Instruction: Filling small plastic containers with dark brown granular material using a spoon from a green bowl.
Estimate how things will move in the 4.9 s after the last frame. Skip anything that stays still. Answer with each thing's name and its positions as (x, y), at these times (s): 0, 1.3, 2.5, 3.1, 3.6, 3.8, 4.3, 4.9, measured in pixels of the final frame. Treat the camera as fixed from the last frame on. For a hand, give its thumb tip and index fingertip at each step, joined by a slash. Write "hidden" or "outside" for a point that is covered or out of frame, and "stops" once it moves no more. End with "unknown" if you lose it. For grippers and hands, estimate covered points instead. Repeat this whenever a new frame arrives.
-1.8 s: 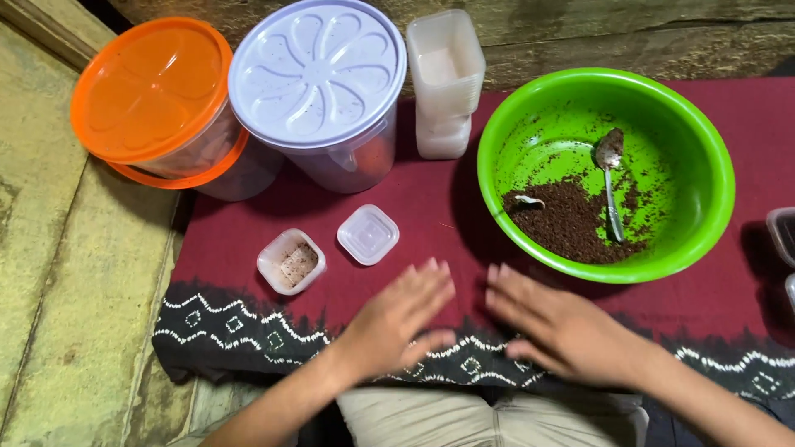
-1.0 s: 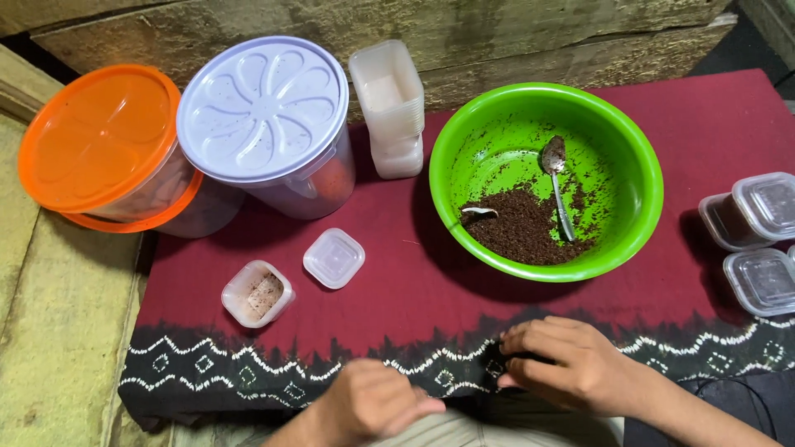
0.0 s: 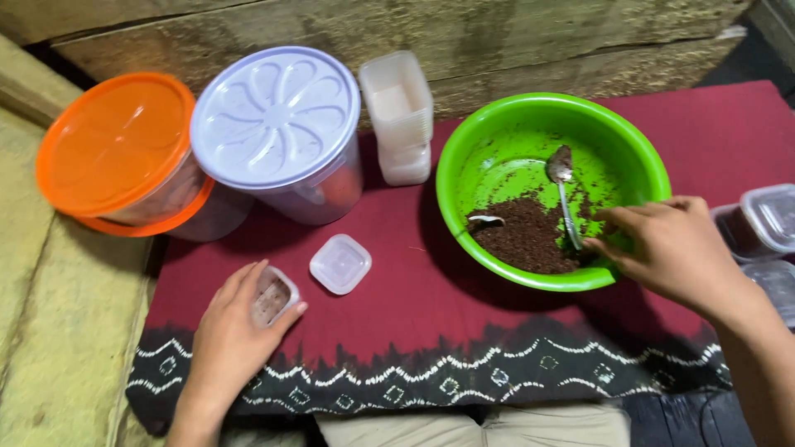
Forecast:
small clear square plastic container: (272, 297) (287, 264) (516, 160) (502, 170) (518, 179) (518, 182) (496, 173) (487, 162)
white plastic spoon: (479, 220) (556, 169) (562, 198) (611, 160) (583, 170) (552, 169) (613, 158) (571, 231)
left hand: (302, 306)/(263, 262) (322, 271)/(269, 226) (543, 194)/(506, 116) (533, 212)/(476, 134) (548, 213)/(488, 141) (537, 209)/(479, 143) (524, 203)/(454, 138) (522, 194)/(455, 133)
right hand: (588, 251)/(600, 220) (549, 174)/(554, 164) (554, 206)/(561, 200) (616, 154)/(633, 138) (588, 171)/(608, 168) (586, 180)/(567, 186) (618, 162)/(627, 155) (572, 236)/(596, 237)

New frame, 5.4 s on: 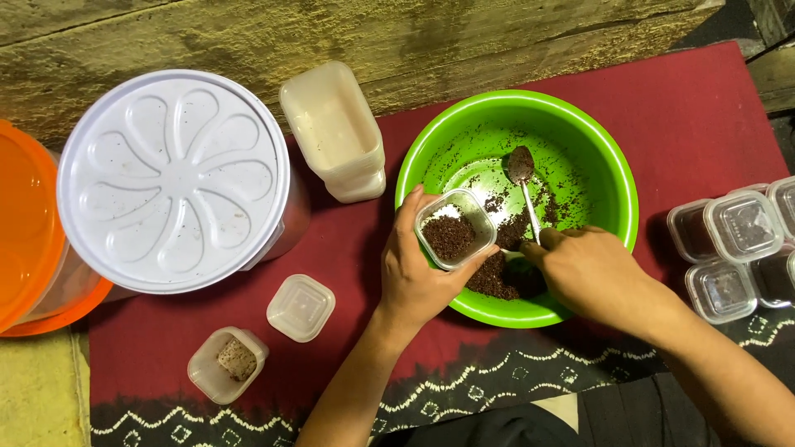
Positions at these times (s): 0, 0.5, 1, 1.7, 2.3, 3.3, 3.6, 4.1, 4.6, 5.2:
small clear square plastic container: (455, 230) (447, 227) (468, 241) (471, 253) (478, 254) (425, 225) (428, 226) (439, 230) (471, 247) (474, 253)
white plastic spoon: (517, 253) (532, 223) (556, 214) (532, 235) (519, 251) (512, 179) (488, 227) (536, 228) (528, 227) (520, 241)
left hand: (493, 250)/(416, 192) (484, 244)/(402, 189) (507, 262)/(431, 197) (508, 287)/(427, 206) (511, 266)/(446, 220) (463, 237)/(375, 200) (461, 237)/(372, 190) (475, 245)/(388, 194) (504, 267)/(422, 200) (505, 275)/(425, 204)
right hand: (551, 271)/(533, 251) (566, 246)/(546, 224) (584, 235)/(577, 209) (596, 254)/(555, 229) (571, 281)/(540, 245) (556, 197)/(532, 176) (532, 234)/(500, 225) (584, 241)/(551, 221) (572, 247)/(564, 230) (561, 261)/(542, 235)

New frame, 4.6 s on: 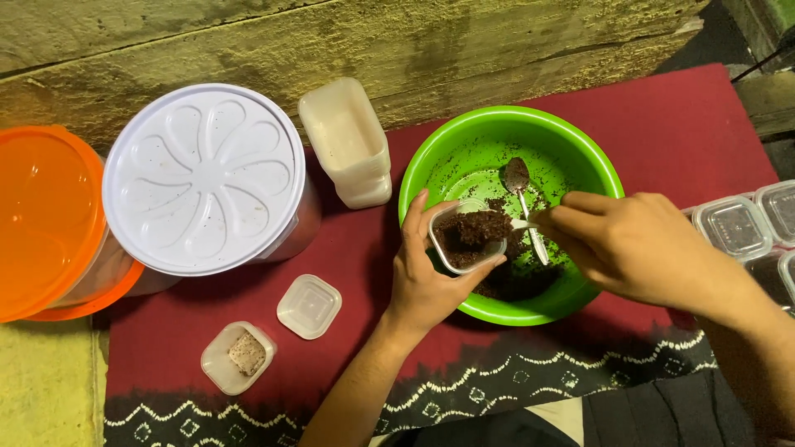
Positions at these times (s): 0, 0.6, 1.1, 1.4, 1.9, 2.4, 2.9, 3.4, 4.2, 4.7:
small clear square plastic container: (467, 238) (470, 244) (471, 245) (470, 243) (469, 245) (463, 242) (465, 243) (466, 248) (471, 252) (473, 256)
white plastic spoon: (522, 225) (514, 236) (513, 244) (498, 249) (493, 253) (487, 250) (489, 250) (491, 252) (515, 258) (511, 257)
left hand: (499, 259)/(422, 194) (500, 267)/(425, 198) (503, 260)/(430, 206) (500, 255)/(429, 215) (494, 255)/(429, 215) (487, 244)/(430, 221) (488, 252)/(430, 220) (495, 261)/(433, 215) (503, 281)/(430, 206) (498, 279)/(435, 211)
right hand: (563, 243)/(555, 227) (552, 255)/(533, 230) (561, 274)/(541, 243) (540, 311)/(524, 248) (539, 318)/(520, 252) (529, 299)/(506, 248) (535, 295)/(506, 242) (550, 281)/(492, 229) (589, 258)/(534, 248) (586, 266)/(534, 250)

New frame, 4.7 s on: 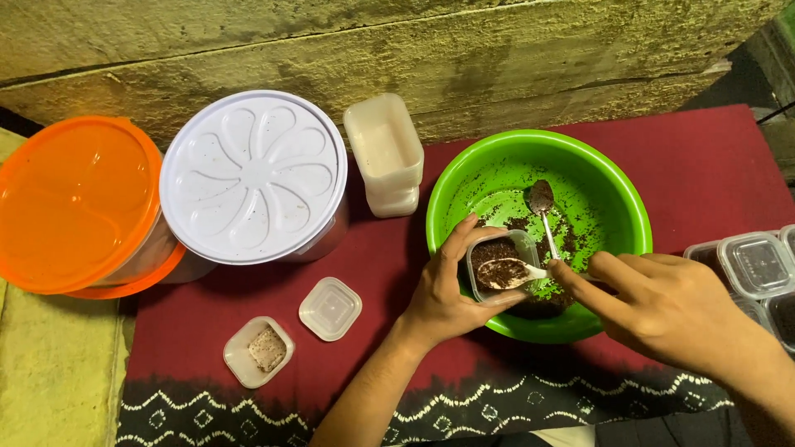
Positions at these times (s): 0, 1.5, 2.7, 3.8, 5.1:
small clear square plastic container: (503, 267) (492, 252) (498, 261) (458, 236) (459, 234)
white plastic spoon: (537, 273) (505, 267) (523, 266) (561, 248) (532, 281)
left hand: (525, 292)/(471, 221) (498, 256)/(471, 235) (517, 271)/(462, 226) (491, 257)/(426, 200) (493, 255)/(414, 188)
right hand: (611, 288)/(561, 267) (544, 331)/(533, 273) (581, 303)/(549, 262) (618, 279)/(587, 249) (560, 284)/(543, 276)

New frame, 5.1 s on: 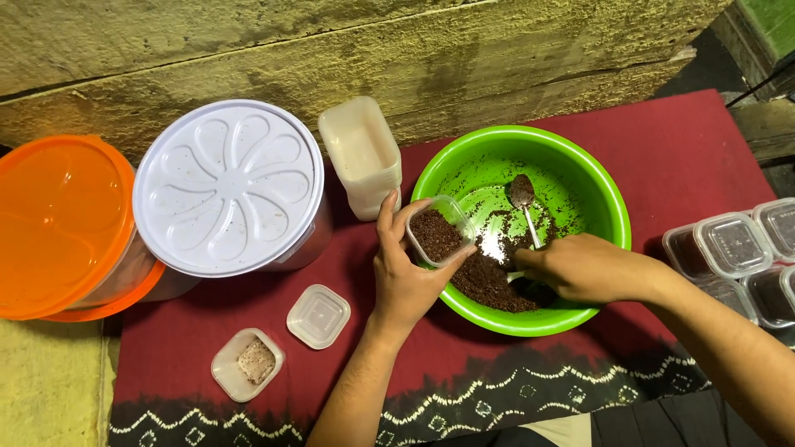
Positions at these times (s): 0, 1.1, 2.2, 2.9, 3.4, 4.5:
small clear square plastic container: (439, 232) (477, 257) (476, 255) (469, 253) (459, 247) (474, 267)
white plastic spoon: (515, 274) (511, 262) (506, 256) (501, 245) (509, 247) (537, 274)
left hand: (473, 251)/(390, 188) (499, 279)/(441, 212) (497, 262)/(440, 222) (490, 264)/(430, 212) (493, 268)/(420, 210) (494, 294)/(439, 233)
right hand: (543, 276)/(526, 269) (546, 278)/(519, 250) (549, 287)/(532, 260) (545, 268)/(530, 261) (522, 273)/(514, 251) (542, 307)/(543, 289)

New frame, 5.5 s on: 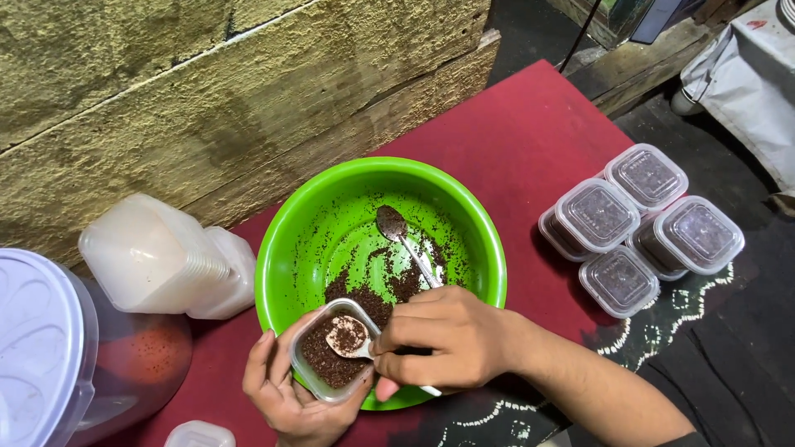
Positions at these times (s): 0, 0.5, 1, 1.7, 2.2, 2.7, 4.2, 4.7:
small clear square plastic container: (335, 350) (341, 350) (337, 354) (344, 366) (339, 368) (338, 375) (311, 406) (305, 406)
white plastic spoon: (373, 355) (378, 355) (377, 359) (382, 373) (381, 368) (392, 382) (388, 395) (434, 359)
left hand: (377, 361)/(267, 338) (382, 360)/(274, 337) (379, 361)/(265, 340) (392, 372)/(263, 337) (398, 378)/(292, 348) (372, 401)/(285, 328) outside/(307, 350) (346, 428)/(297, 350)
right hand: (372, 399)/(386, 363) (418, 392)/(387, 359) (374, 399)/(391, 368) (382, 416)/(394, 386) (387, 405)/(392, 379) (405, 425)/(397, 388) (409, 436)/(400, 399) (473, 397)/(459, 369)

